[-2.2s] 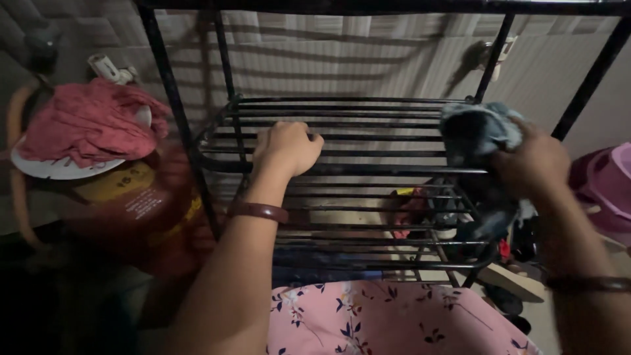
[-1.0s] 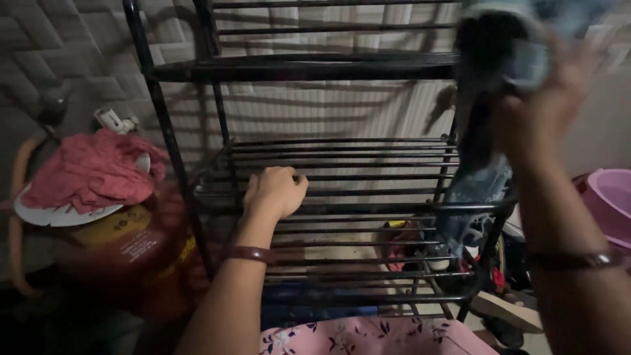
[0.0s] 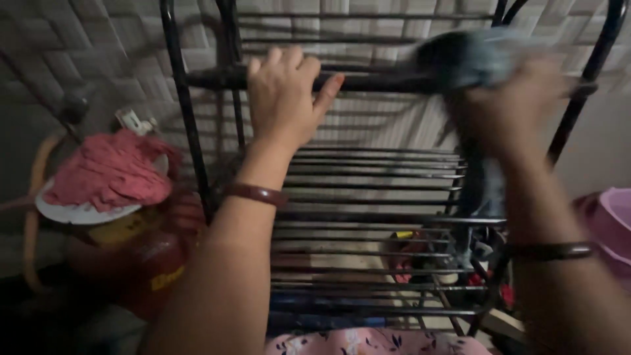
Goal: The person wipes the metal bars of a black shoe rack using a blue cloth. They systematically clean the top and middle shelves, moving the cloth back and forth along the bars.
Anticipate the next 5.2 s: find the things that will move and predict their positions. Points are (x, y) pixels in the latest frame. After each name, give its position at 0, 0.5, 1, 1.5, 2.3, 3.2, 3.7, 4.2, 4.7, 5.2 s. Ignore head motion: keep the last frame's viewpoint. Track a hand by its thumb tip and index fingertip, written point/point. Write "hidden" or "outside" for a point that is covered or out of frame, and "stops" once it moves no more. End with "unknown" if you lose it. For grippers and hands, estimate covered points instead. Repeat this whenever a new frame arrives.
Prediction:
blue denim cloth: (469, 74) (528, 95) (388, 77) (532, 101) (599, 141) (617, 64) (574, 144) (528, 203) (522, 202) (576, 192)
left hand: (341, 73)/(314, 75) (330, 83)/(302, 82) (325, 85)/(301, 81) (453, 79)/(437, 75) (540, 115)/(485, 108) (536, 126)/(483, 115) (528, 122)/(478, 111) (529, 120)/(476, 108) (533, 116)/(477, 105) (527, 113)/(473, 106)
right hand: (468, 89)/(495, 59) (525, 112)/(547, 60) (393, 115)/(409, 51) (550, 116)/(565, 65) (608, 135)/(596, 127) (619, 79)/outside (584, 144)/(589, 124) (526, 228)/(548, 199) (537, 222)/(551, 188) (586, 235)/(590, 179)

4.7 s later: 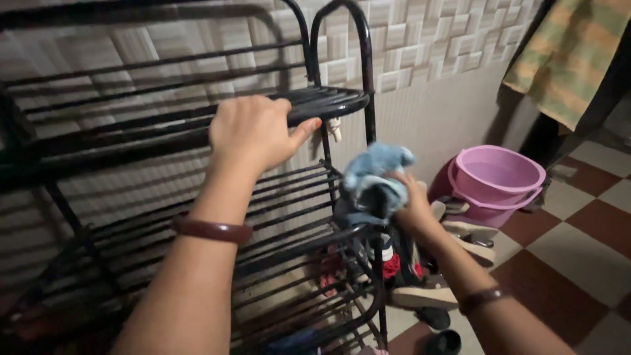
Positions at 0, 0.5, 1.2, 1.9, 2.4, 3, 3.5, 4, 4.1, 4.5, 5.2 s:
blue denim cloth: (375, 187) (389, 173) (329, 189) (333, 183) (292, 200) (272, 207) (253, 206) (336, 179) (333, 177) (212, 226) (210, 225)
left hand: (320, 125)/(280, 124) (318, 123)/(280, 126) (280, 269)/(266, 226) (288, 265)/(253, 214) (285, 266)/(253, 216) (285, 264)/(251, 230) (282, 262)/(252, 236) (234, 262)/(204, 224) (227, 258)/(195, 227) (213, 255)/(196, 236) (217, 250)/(195, 231)
right hand: (391, 201)/(390, 169) (408, 206)/(394, 160) (337, 198)/(343, 171) (343, 188)/(345, 177) (307, 200)/(299, 182) (292, 203)/(276, 186) (270, 201)/(269, 187) (345, 178)/(345, 165) (343, 176)/(350, 169) (230, 226)/(225, 209) (232, 229)/(229, 211)

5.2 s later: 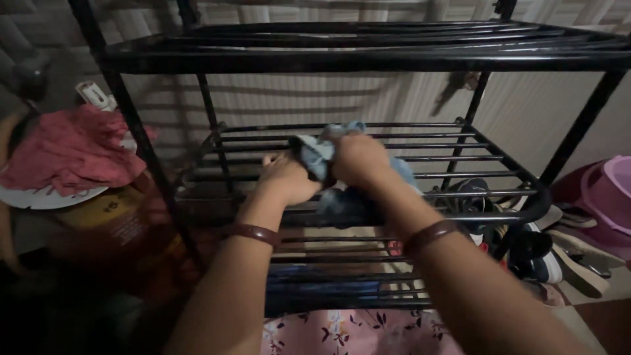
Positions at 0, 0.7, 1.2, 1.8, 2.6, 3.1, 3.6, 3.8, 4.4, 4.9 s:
blue denim cloth: (325, 155) (329, 156) (440, 150) (337, 150) (336, 163) (405, 161) (513, 171) (590, 151) (410, 215) (420, 226)
left hand: (331, 180)/(311, 156) (325, 178)/(310, 157) (335, 175)/(310, 148) (307, 174)/(294, 166) (302, 174)/(293, 164) (300, 164)/(290, 174) (303, 162)/(292, 175) (303, 160)/(291, 177) (331, 186)/(311, 171) (331, 201)/(305, 173)
right hand: (345, 165)/(345, 147) (345, 166)/(346, 148) (468, 171)/(460, 145) (350, 165)/(342, 133) (344, 193)/(347, 147) (403, 184)/(416, 146) (515, 183)/(531, 154) (569, 158)/(585, 146) (421, 233)/(435, 204) (420, 249)/(423, 222)

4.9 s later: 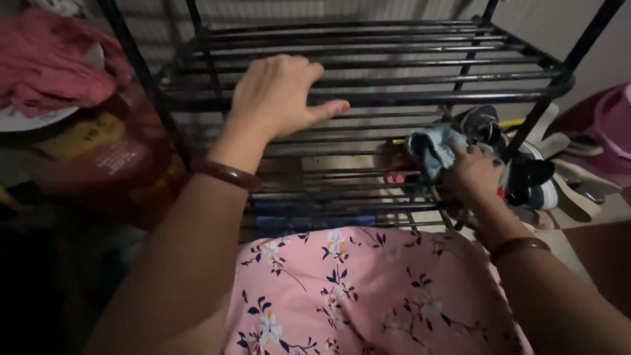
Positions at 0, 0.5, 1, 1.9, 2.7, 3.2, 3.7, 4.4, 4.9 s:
blue denim cloth: (439, 151) (352, 163) (311, 173) (367, 160) (371, 150) (431, 124) (437, 115) (449, 101) (297, 171)
left hand: (345, 111)/(313, 80) (350, 112)/(307, 91) (346, 95)/(305, 86) (323, 86)/(302, 90) (321, 89)/(300, 90) (321, 87)/(300, 94) (323, 91)/(299, 99) (317, 89)/(292, 96) (308, 96)/(297, 85)
right hand: (437, 176)/(443, 146) (372, 185)/(361, 157) (311, 181)/(308, 160) (340, 150)/(344, 146) (331, 149)/(336, 145) (409, 142)/(422, 128) (429, 131)/(435, 118) (451, 119)/(460, 108) (264, 195)/(256, 168)

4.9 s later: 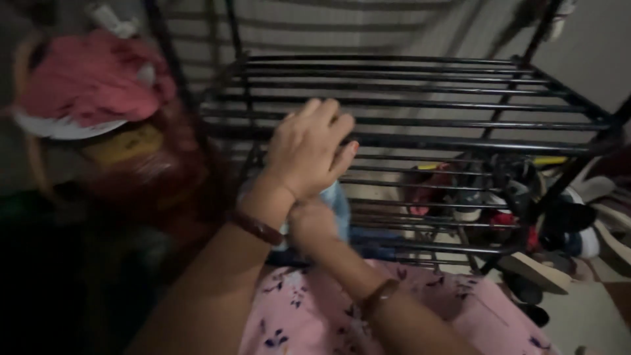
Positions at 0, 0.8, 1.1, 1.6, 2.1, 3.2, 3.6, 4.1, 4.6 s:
blue denim cloth: (325, 202) (301, 201) (372, 210) (253, 183) hidden (382, 197) (322, 199) (420, 212) (337, 191)
left hand: (353, 140)/(343, 128) (323, 149)/(302, 114) (324, 148)/(301, 118) (323, 150)/(305, 120) (323, 151)/(303, 122) (322, 151)/(299, 122) (323, 149)/(296, 124) stops
right hand: (292, 223)/(286, 195) (303, 227)/(296, 189) (385, 236)/(369, 205) (292, 216)/(278, 189) (311, 139)/(288, 132) (398, 221)/(387, 192) (324, 222)/(309, 197) (441, 231)/(427, 197) (302, 176)/(296, 158)

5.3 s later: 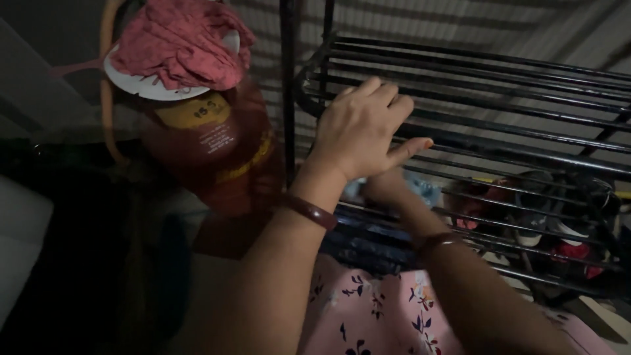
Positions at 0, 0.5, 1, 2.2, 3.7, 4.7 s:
blue denim cloth: (399, 191) (478, 185) (461, 207) (371, 205) (394, 187) (370, 189)
right hand: (379, 188)/(376, 164) (475, 207)/(483, 188) (484, 238)/(475, 203) (377, 227)/(361, 201) (402, 202)/(406, 177) (400, 216)/(387, 191)

